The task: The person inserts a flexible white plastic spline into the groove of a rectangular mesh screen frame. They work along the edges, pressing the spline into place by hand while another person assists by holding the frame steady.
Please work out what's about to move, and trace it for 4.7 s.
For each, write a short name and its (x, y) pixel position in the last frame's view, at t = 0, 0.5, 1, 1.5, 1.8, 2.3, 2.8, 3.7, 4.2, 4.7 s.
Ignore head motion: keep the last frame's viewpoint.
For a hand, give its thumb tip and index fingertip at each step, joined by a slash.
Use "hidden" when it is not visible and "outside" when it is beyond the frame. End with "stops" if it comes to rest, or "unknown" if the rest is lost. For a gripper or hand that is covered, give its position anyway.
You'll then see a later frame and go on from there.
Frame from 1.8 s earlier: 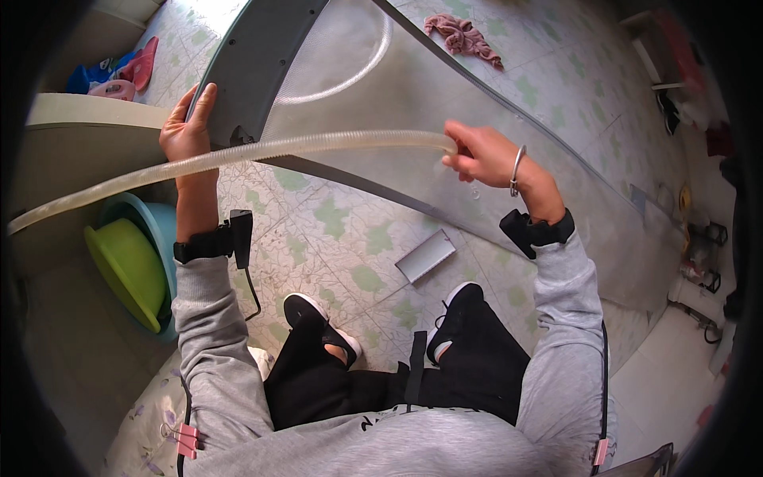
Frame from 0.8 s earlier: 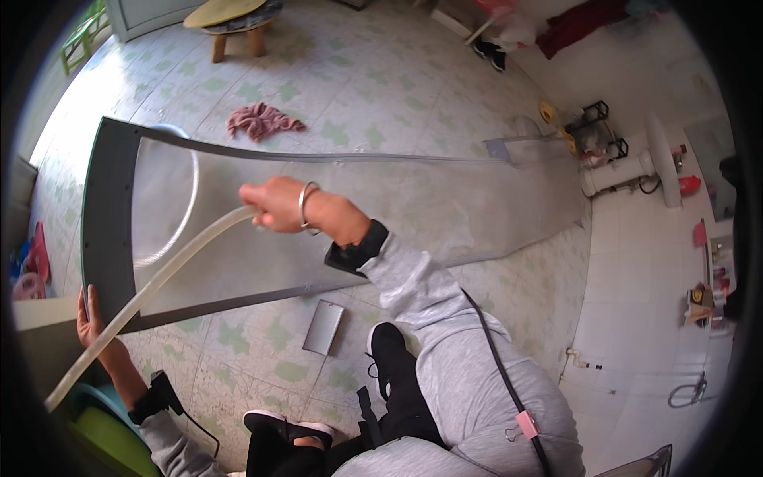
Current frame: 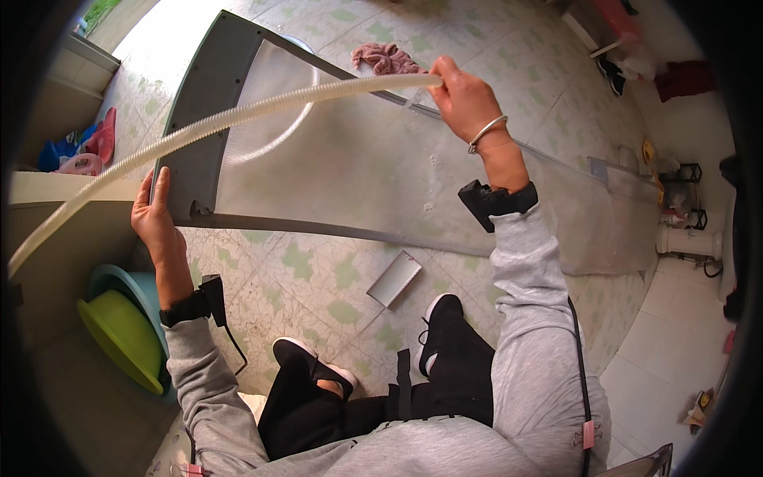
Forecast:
long mesh screen panel with gray border: (399, 173) (392, 172) (388, 175) (397, 175) (392, 180) (460, 161) (389, 192) (388, 179) (377, 168) (371, 160)
translucent white corrugated hose: (209, 125) (208, 175) (185, 154) (195, 161) (191, 184) (184, 150) (176, 169) (186, 131) (163, 203) (159, 213)
left hand: (162, 173)/(156, 166) (163, 171)/(155, 164) (165, 172)/(159, 164) (166, 172)/(158, 164) (162, 175)/(155, 169) (149, 177)/(149, 170) (163, 178)/(157, 170) (168, 174)/(161, 164) (177, 153)/(173, 148) (230, 182)/(244, 170)
right hand: (429, 87)/(438, 74) (401, 120)/(409, 109) (377, 124)/(386, 112) (416, 132)/(420, 120) (400, 154)/(402, 144) (337, 111)/(332, 103) (348, 165)/(354, 158) (410, 88)/(418, 82) (383, 112)/(383, 100) (367, 122)/(367, 111)

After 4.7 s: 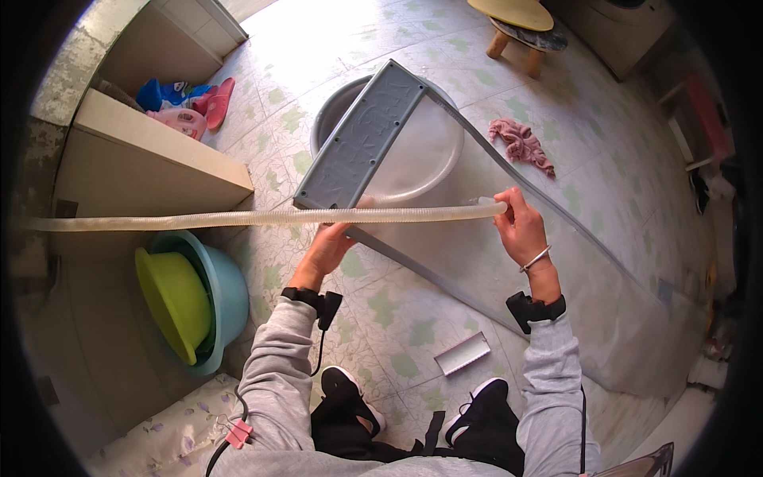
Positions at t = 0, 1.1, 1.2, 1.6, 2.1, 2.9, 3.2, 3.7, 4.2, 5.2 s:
long mesh screen panel with gray border: (483, 238) (488, 213) (487, 210) (487, 209) (488, 213) (484, 204) (495, 220) stops
translucent white corrugated hose: (268, 217) (290, 218) (302, 224) (312, 247) (325, 226) (263, 274) (275, 257) (300, 247) (312, 267) (293, 257)
left hand: (350, 215)/(365, 207) (323, 140)/(331, 129) (311, 135)/(319, 125) (308, 153)/(319, 155) (304, 175)/(310, 175) (348, 206)/(360, 209) (398, 271)/(398, 276) (358, 419)/(362, 428) outside outside
right hand: (498, 210)/(502, 200) (515, 226)/(518, 215) (522, 228)/(525, 218) (506, 225)/(510, 216) (507, 194)/(510, 184) (451, 226)/(450, 217) (441, 210)/(440, 202) (461, 246)/(461, 236) (456, 245)/(455, 232) (466, 229)/(465, 220)

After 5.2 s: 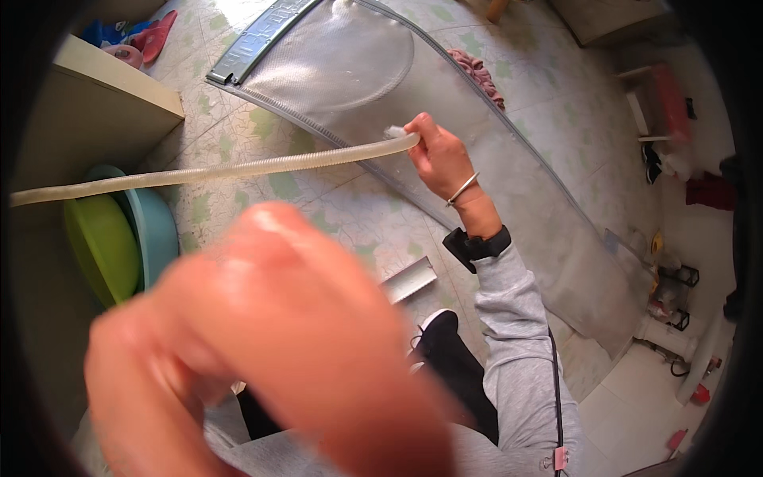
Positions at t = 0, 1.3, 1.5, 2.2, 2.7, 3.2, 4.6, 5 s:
long mesh screen panel with gray border: (441, 143) (426, 137) (425, 131) (453, 126) (462, 134) (449, 148) (437, 148) (425, 160)
translucent white corrugated hose: (221, 171) (224, 135) (191, 154) (200, 145) (173, 124) outside (122, 137) (137, 147)
left hand: (262, 448)/outside (241, 77)/(243, 79) (238, 71)/(239, 68) (229, 100)/(236, 80) (232, 111)/(236, 90) (212, 113)/(210, 91) (232, 56)/(231, 32) (229, 54)/(230, 35)
right hand: (412, 138)/(412, 127) (392, 59)/(396, 48) (350, 90)/(345, 78) (368, 11)/outside outside (520, 123)/(526, 109) (438, 165)/(443, 157) (448, 174)/(451, 168)

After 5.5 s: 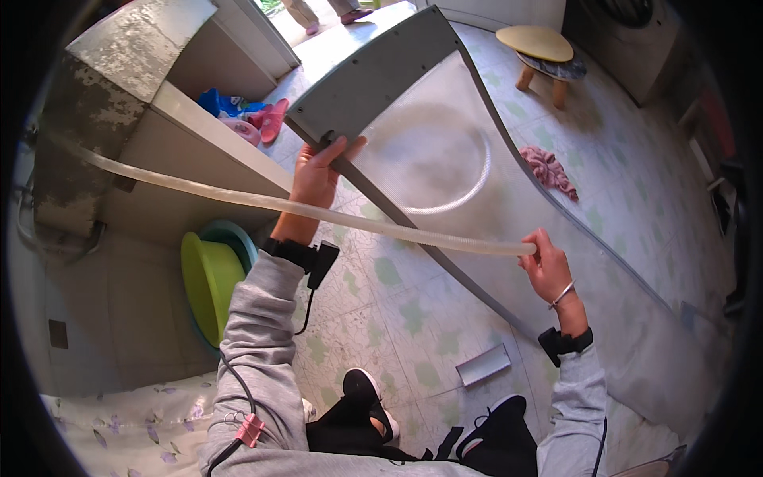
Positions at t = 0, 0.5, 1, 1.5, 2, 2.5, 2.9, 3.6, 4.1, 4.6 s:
long mesh screen panel with gray border: (507, 233) (518, 254) (525, 241) (545, 278) (522, 237) (520, 240) (519, 239) (527, 238) (521, 234) (512, 227)
translucent white corrugated hose: (286, 205) (324, 219) (351, 206) (455, 225) (313, 215) (323, 216) (331, 215) (320, 215) (362, 161) (369, 127)
left hand: (340, 140)/(340, 125) (327, 135)/(328, 118) (286, 87)/(288, 69) (322, 134)/(325, 116) (318, 117)/(316, 99) (325, 112)/(327, 97) (325, 111)/(329, 96) (333, 111)/(336, 96) (336, 117)/(336, 102) (318, 121)/(320, 107)
right hand: (526, 252)/(529, 244) (526, 249)/(529, 241) (534, 247)/(537, 235) (514, 240)/(518, 228) (534, 233)/(535, 220) (532, 231)/(536, 220) (532, 230)/(536, 218) (539, 227)/(541, 215) (563, 175)/(571, 167) (560, 173)/(564, 165)

